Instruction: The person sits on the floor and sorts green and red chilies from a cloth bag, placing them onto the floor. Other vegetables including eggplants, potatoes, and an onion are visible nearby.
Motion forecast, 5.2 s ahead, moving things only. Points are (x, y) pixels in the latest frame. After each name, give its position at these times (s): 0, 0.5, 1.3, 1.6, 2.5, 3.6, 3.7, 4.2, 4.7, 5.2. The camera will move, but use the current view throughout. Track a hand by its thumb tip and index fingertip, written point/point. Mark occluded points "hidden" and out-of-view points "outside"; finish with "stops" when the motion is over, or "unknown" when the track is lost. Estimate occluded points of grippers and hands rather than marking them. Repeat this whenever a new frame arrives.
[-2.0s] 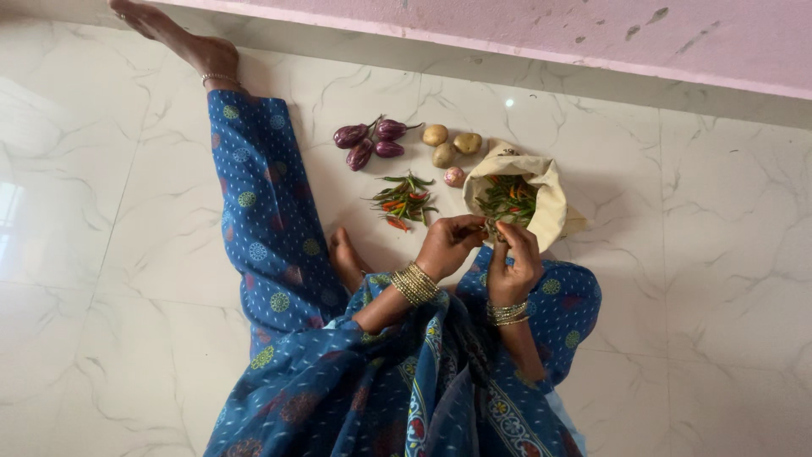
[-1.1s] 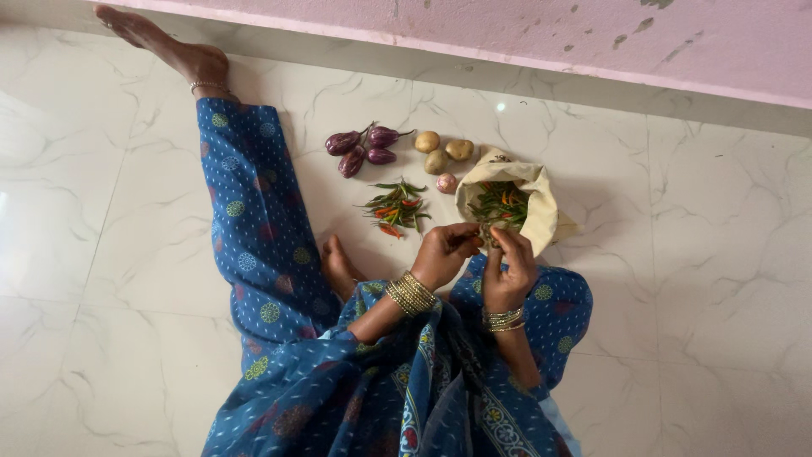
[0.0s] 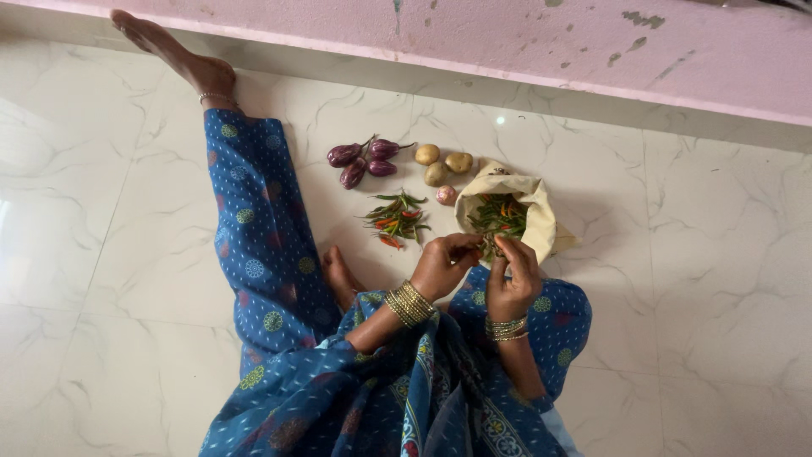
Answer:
bunch of chili stems: (494, 249) (491, 246) (491, 244) (494, 241) (485, 245) (486, 239) (495, 243) (555, 253) (556, 251) (508, 258)
small handful of green chilies: (481, 246) (478, 240) (479, 239) (482, 239) (475, 239) (454, 232) (415, 209) (393, 206) hidden hidden
left hand: (477, 254)/(482, 237) (473, 247)/(478, 233) (473, 247)/(478, 234) (474, 251)/(477, 238) (472, 244)/(475, 235) (451, 240)/(453, 225) (417, 219)/(417, 206) (396, 207)/(393, 199) (506, 253)/(503, 249) (498, 256)/(505, 249)
right hand: (501, 250)/(501, 234) (497, 248)/(492, 233) (497, 247)/(493, 230) (500, 245)/(498, 228) (491, 247)/(488, 233) (492, 244)/(493, 229) (496, 245)/(499, 233) (556, 257)/(563, 248) (556, 256)/(563, 246) (513, 262)/(516, 250)

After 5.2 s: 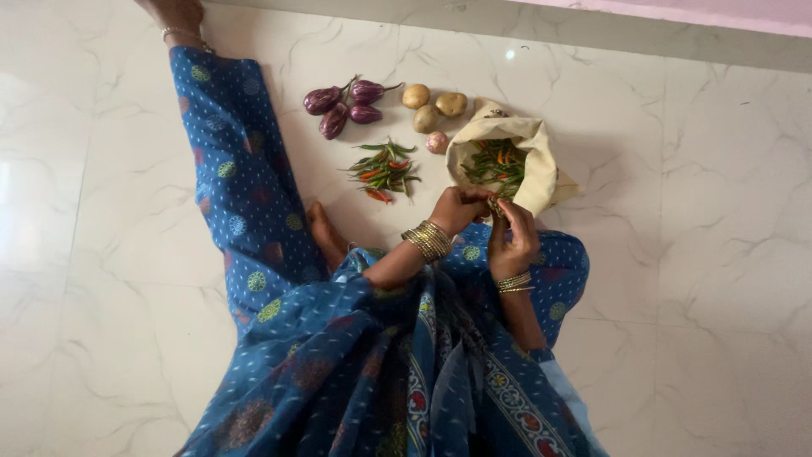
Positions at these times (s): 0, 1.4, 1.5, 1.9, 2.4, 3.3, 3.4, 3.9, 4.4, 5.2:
bunch of chili stems: (495, 206) (474, 211) (478, 209) (491, 203) (488, 204) (477, 212) (482, 211) (493, 209) (559, 213) (527, 206)
small handful of green chilies: (485, 199) (466, 202) (469, 203) (477, 205) (476, 202) (468, 206) (471, 206) (468, 211) hidden hidden
left hand: (487, 206)/(494, 198) (469, 210)/(475, 196) (472, 212)/(474, 199) (472, 214)/(479, 201) (469, 208)/(475, 197) (465, 213)/(471, 199) (465, 215)/(471, 201) (456, 219)/(461, 210) (452, 199)/(455, 189) (494, 202)/(501, 194)
right hand: (500, 210)/(503, 197) (480, 211)/(479, 199) (483, 209)/(485, 197) (492, 205)/(495, 195) (491, 208)/(492, 195) (483, 210)/(484, 198) (484, 209)/(487, 197) (497, 213)/(497, 200) (554, 214)/(563, 206) (525, 210)/(531, 200)

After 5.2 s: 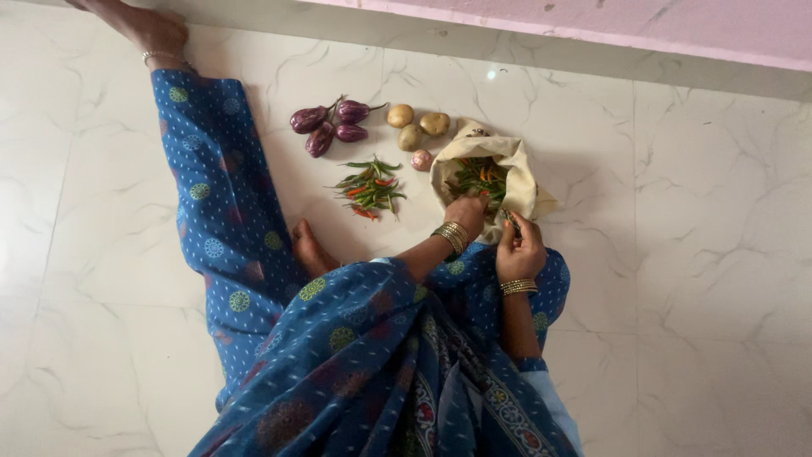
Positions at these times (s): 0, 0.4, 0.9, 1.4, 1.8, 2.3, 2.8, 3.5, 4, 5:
bunch of chili stems: (510, 218) (499, 219) (486, 221) (448, 235) (460, 232) (461, 230) (449, 235) (460, 228) (451, 235) (450, 236)
small handful of green chilies: hidden hidden (471, 219) (438, 229) (450, 225) (450, 230) (441, 225) stops
left hand: (478, 215)/(485, 207) (482, 229)/(485, 221) (473, 222)/(474, 218) (437, 241)/(438, 233) (443, 234)/(449, 219) (448, 243)/(452, 225) (441, 239)/(444, 214) (443, 245)/(446, 229) (441, 239)/(448, 217) (441, 240)/(449, 221)
right hand: (508, 222)/(513, 213) (500, 222)/(503, 212) (487, 224)/(490, 212) (453, 239)/(454, 225) (465, 234)/(466, 219) (465, 233)/(465, 219) (454, 235)/(453, 221) (463, 229)/(465, 216) (455, 235)/(454, 223) (455, 235)/(454, 223)

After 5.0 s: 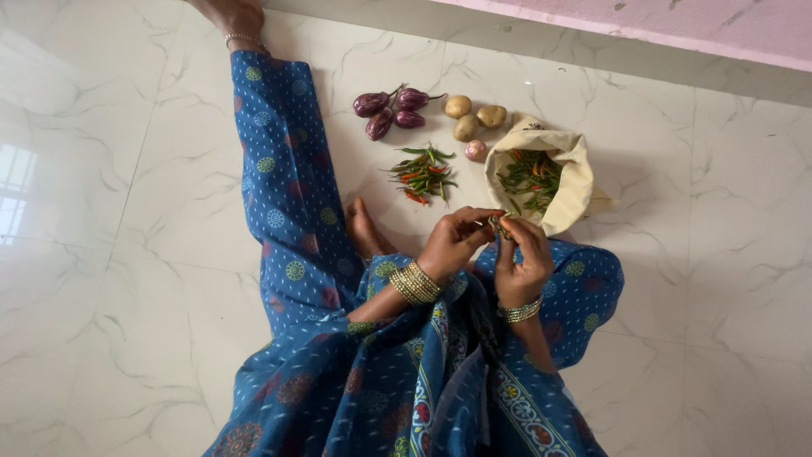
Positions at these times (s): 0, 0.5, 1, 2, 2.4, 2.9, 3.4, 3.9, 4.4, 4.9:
bunch of chili stems: (501, 228) (520, 224) (508, 228) (516, 227) (512, 228) (510, 229) (508, 230) (544, 229) (579, 221) (572, 223)
small handful of green chilies: (490, 222) (497, 228) (494, 222) (498, 226) (497, 226) (496, 225) (496, 225) (419, 177) hidden hidden
left hand: (488, 232)/(498, 213) (494, 236)/(499, 221) (489, 230)/(498, 213) (493, 237)/(502, 217) (492, 235)/(502, 215) (494, 236)/(499, 220) (492, 233)/(501, 222) (427, 185)/(421, 172) (498, 199)/(500, 195) (527, 211)/(533, 195)
right hand: (506, 228)/(506, 216) (519, 224)/(524, 211) (511, 228)/(514, 216) (517, 226)/(521, 215) (514, 227)/(517, 216) (513, 229)/(515, 216) (512, 230)/(514, 218) (543, 231)/(548, 221) (578, 224)/(586, 217) (571, 224)/(579, 216)

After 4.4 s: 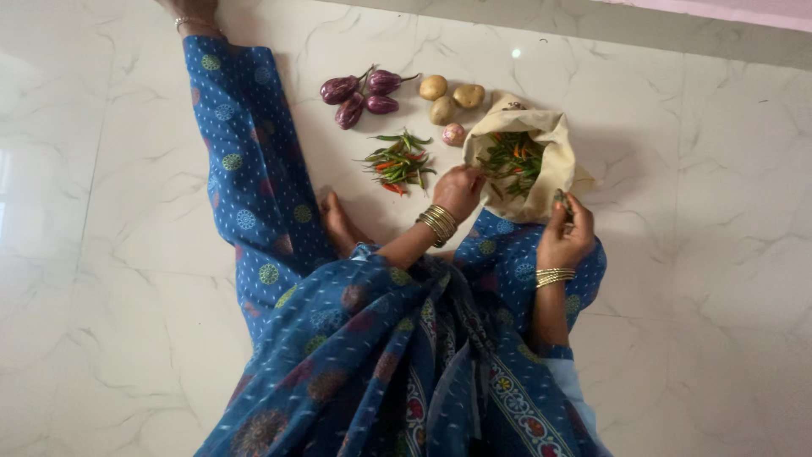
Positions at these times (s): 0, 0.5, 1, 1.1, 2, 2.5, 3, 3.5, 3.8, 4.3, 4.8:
bunch of chili stems: (562, 199) (555, 201) (516, 208) (505, 211) (502, 208) (494, 216) (495, 213) (494, 214) (493, 214) (502, 209) (499, 210)
left hand: (481, 180)/(483, 177) (511, 191)/(517, 175) (485, 200)/(490, 187) (484, 204)/(489, 192) (483, 213)/(491, 203) stops
right hand: (561, 202)/(569, 195) (554, 203)/(562, 194) (517, 213)/(522, 201) (507, 213)/(510, 201) (506, 211)/(509, 197) (498, 216)/(499, 202) (497, 212)/(502, 200) (500, 213)/(501, 200) (498, 213)/(499, 200) (506, 209)/(509, 197) (503, 210)/(505, 197)

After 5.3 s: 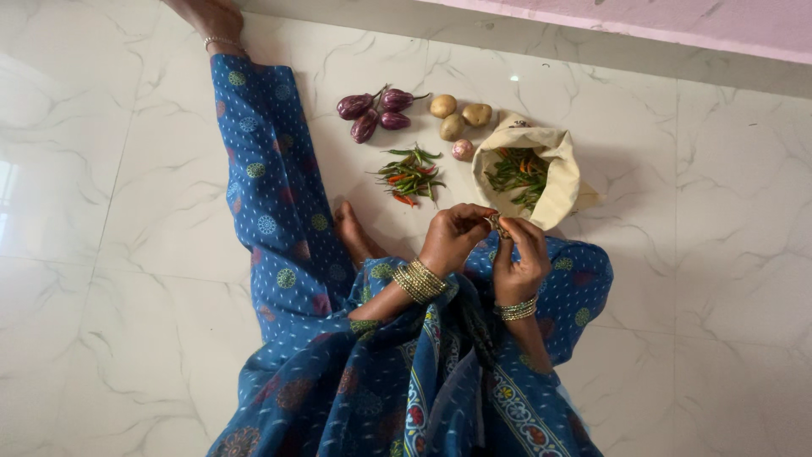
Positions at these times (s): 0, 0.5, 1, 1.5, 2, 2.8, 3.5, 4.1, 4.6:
bunch of chili stems: (500, 228) (512, 230) (545, 212) (540, 207) (534, 204) (533, 221) (475, 224) (481, 227) (493, 225)
small handful of orange and green chilies: (488, 220) (436, 203) hidden hidden hidden hidden hidden hidden hidden
green chili: hidden hidden hidden hidden (498, 181) (415, 186) hidden hidden hidden
small orange-red chili: hidden hidden hidden hidden hidden (454, 229) (466, 217) (472, 220) (478, 217)
left hand: (486, 227)/(492, 214) (442, 206)/(442, 198) (491, 205)/(491, 194) (513, 203)/(514, 197) (500, 190)/(500, 185) (425, 193)/(423, 191) (462, 220)/(464, 217) (473, 223)/(479, 209) (478, 223)/(482, 216)
right hand: (506, 227)/(507, 214) (517, 233)/(521, 221) (542, 216)/(549, 206) (535, 208)/(544, 200) (530, 204)/(537, 194) (528, 223)/(533, 214) (483, 230)/(484, 219) (491, 232)/(491, 219) (495, 230)/(498, 218)

